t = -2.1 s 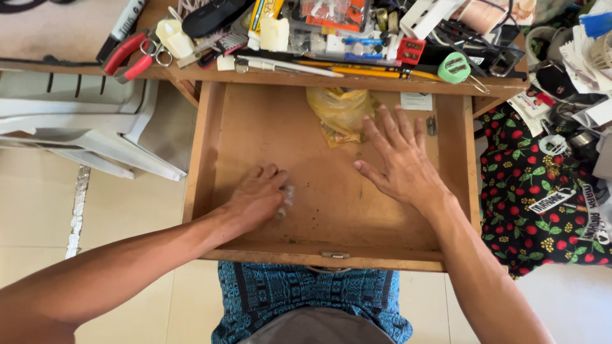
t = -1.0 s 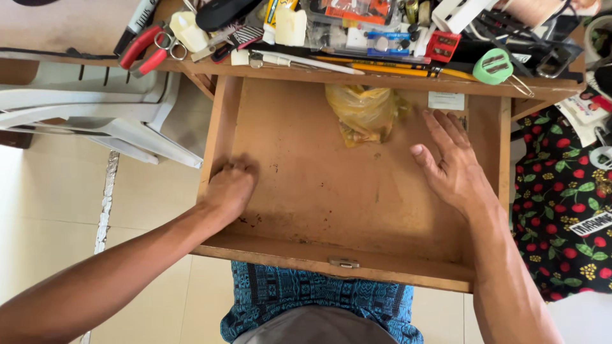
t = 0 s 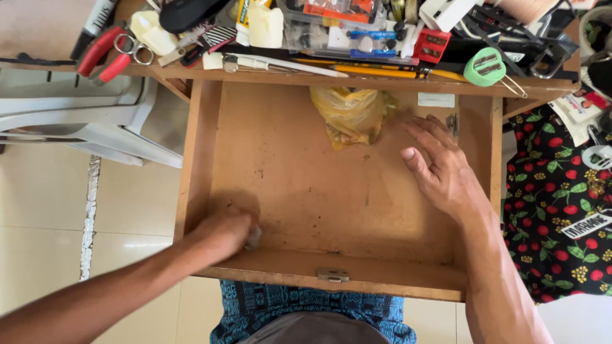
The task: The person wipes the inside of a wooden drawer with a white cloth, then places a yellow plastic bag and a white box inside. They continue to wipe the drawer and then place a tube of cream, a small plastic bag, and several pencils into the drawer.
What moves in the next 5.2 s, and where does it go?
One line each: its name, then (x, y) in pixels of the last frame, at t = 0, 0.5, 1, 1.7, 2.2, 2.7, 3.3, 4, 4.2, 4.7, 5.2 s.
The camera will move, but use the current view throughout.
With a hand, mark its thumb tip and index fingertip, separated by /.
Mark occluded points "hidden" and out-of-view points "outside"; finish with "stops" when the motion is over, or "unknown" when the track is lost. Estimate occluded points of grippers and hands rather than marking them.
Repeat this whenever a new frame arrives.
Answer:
crumpled white cloth: (253, 236) (343, 251) (340, 233) (386, 185) (446, 238) (419, 264) (356, 231) (368, 243) (361, 252) (344, 258) (313, 232)
left hand: (242, 228)/(243, 235) (327, 241)/(335, 244) (329, 226)/(338, 230) (384, 196)/(384, 203) (432, 232)/(441, 233) (415, 262)/(417, 264) (349, 233)/(364, 230) (359, 255)/(370, 257) (357, 253)/(362, 255) (359, 238)/(344, 259) (309, 241)/(331, 222)
right hand: (403, 151)/(406, 125) (405, 149)/(409, 122) (416, 146)/(419, 122) (441, 138)/(440, 123) (448, 140)/(445, 122) (453, 137)/(445, 122) (453, 136)/(446, 120) (444, 137)/(440, 119) (443, 138)/(439, 121) stops

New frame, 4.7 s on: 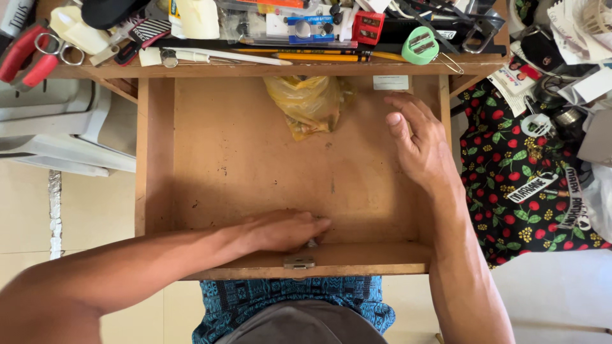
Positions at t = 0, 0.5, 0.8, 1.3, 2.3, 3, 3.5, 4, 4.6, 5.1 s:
crumpled white cloth: (313, 242) (281, 220) (280, 212) (291, 221) (397, 234) (320, 175) (285, 143) (294, 131) (329, 129) hidden
yellow plastic bag: (305, 105) (305, 105) (305, 105) (305, 105) (305, 105) (305, 105) (305, 105) (318, 110) (320, 145) (322, 134)
left hand: (326, 221)/(314, 244) (277, 228)/(300, 209) (275, 211)/(282, 189) (278, 230)/(295, 210) (397, 238)/(392, 231) (310, 168)/(318, 156) (267, 136)/(273, 121) (272, 127)/(274, 109) (318, 122)/(312, 100) (298, 106)/(296, 110)
right hand: (390, 112)/(390, 99) (389, 113)/(389, 99) (386, 112)/(389, 99) (385, 114)/(388, 97) (401, 110)/(398, 92) (354, 131)/(362, 96) (315, 123)/(321, 82) (317, 171)/(325, 145) (335, 160)/(347, 149) (358, 137)/(374, 117)

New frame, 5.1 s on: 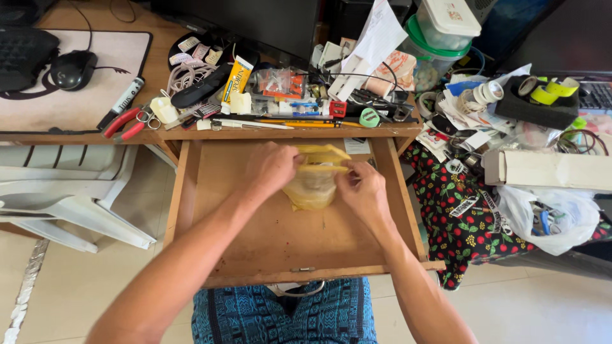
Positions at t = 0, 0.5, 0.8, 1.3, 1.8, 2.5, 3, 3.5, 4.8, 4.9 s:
yellow plastic bag: (314, 180) (317, 180) (313, 186) (317, 182) (358, 163) (373, 213) (391, 208) (394, 203) (366, 186) (354, 186)
left hand: (299, 160)/(297, 164) (289, 158)/(297, 149) (306, 159)/(309, 155) (300, 171)/(293, 161) (336, 135)/(345, 121) (372, 234)/(375, 224) (393, 228)/(395, 218) (391, 206)/(378, 189) (377, 187)/(368, 147) (365, 199)/(348, 142)
right hand: (337, 176)/(345, 165) (344, 169)/(344, 154) (335, 155)/(336, 148) (334, 174)/(333, 155) (399, 139)/(400, 124) (392, 215)/(393, 198) (423, 195)/(422, 187) (419, 185)/(419, 176) (375, 189)/(377, 178) (370, 186)/(373, 180)

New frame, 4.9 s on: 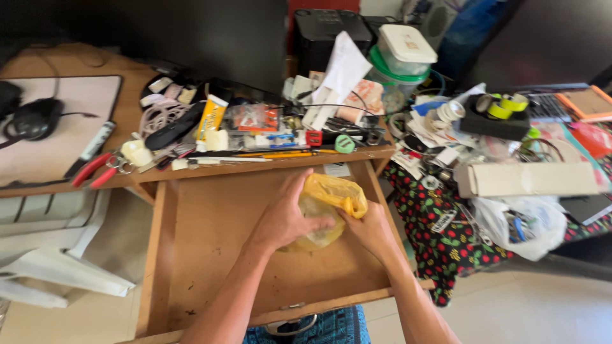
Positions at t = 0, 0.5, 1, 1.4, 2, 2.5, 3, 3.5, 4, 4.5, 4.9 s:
yellow plastic bag: (325, 210) (307, 218) (317, 220) (340, 198) (372, 176) (452, 181) (598, 167) outside outside outside outside
long white cardboard box: (526, 179) (526, 179) (526, 179) (526, 179) (526, 179) (526, 179) (526, 179) (526, 179) (526, 179) (526, 179) (511, 180)
left hand: (335, 225)/(313, 169) (306, 216)/(314, 196) (321, 221)/(306, 173) (325, 247)/(321, 191) (349, 220)/(348, 182) (414, 219)/(414, 176) (484, 207)/(475, 149) (506, 204)/(517, 145) (507, 196)/(515, 150) (501, 196)/(514, 157) (491, 201)/(507, 155)
right hand: (340, 209)/(343, 203) (309, 228)/(318, 189) (323, 212)/(324, 209) (340, 188)/(336, 182) (364, 216)/(378, 166) (412, 223)/(419, 192) (526, 199)/(548, 173) outside outside (602, 173)/outside (589, 188)/outside

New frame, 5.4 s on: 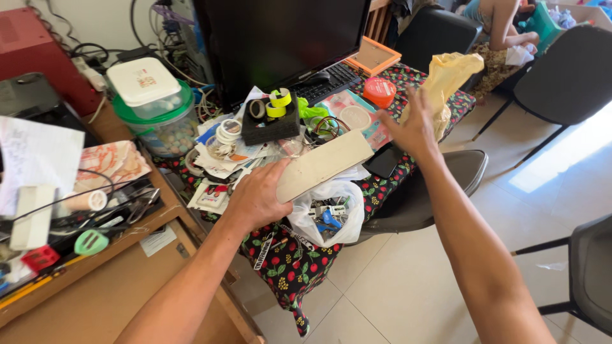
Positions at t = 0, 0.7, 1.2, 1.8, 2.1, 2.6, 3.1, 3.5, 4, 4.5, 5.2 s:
long white cardboard box: (319, 166) outside outside outside outside outside hidden hidden hidden hidden outside
left hand: (289, 204)/(288, 159) (156, 313)/(164, 258) outside outside outside outside outside outside outside outside/(37, 335) outside/(81, 317)
right hand: (377, 121)/(408, 89) (260, 255)/(236, 204) (151, 331)/(117, 299) outside/(91, 316) (118, 323)/(90, 298) (119, 290)/(116, 262) (116, 270)/(116, 248) (105, 273)/(113, 252) (66, 295)/(79, 272) outside/(89, 307) (141, 333)/(142, 276)

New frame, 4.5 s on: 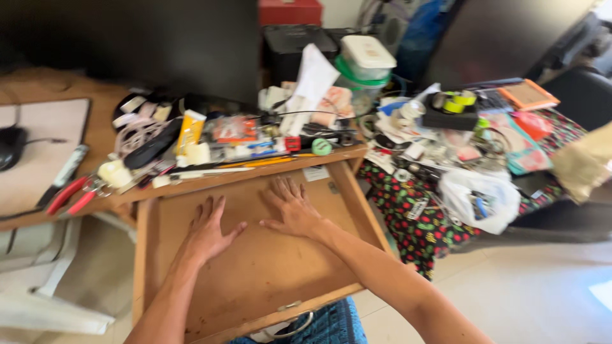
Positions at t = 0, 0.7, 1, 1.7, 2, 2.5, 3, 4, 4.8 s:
black oblong case: (153, 144) (153, 144) (153, 144) (153, 144) (153, 144) (165, 138) (161, 124) (169, 204) (164, 207)
left hand: (245, 226)/(221, 195) (300, 227)/(279, 189) (286, 226)/(261, 190) (250, 225)/(219, 192) (228, 209)/(198, 180) (154, 150)/(152, 139) (157, 141)/(149, 128) (178, 218)/(172, 212) (213, 240)/(187, 210)
right hand: (263, 225)/(264, 190) (304, 220)/(316, 182) (298, 219)/(309, 180) (265, 224)/(271, 183) (258, 226)/(263, 187) (260, 228)/(265, 192) (263, 231)/(265, 199) (269, 231)/(266, 207) (257, 238)/(260, 193)

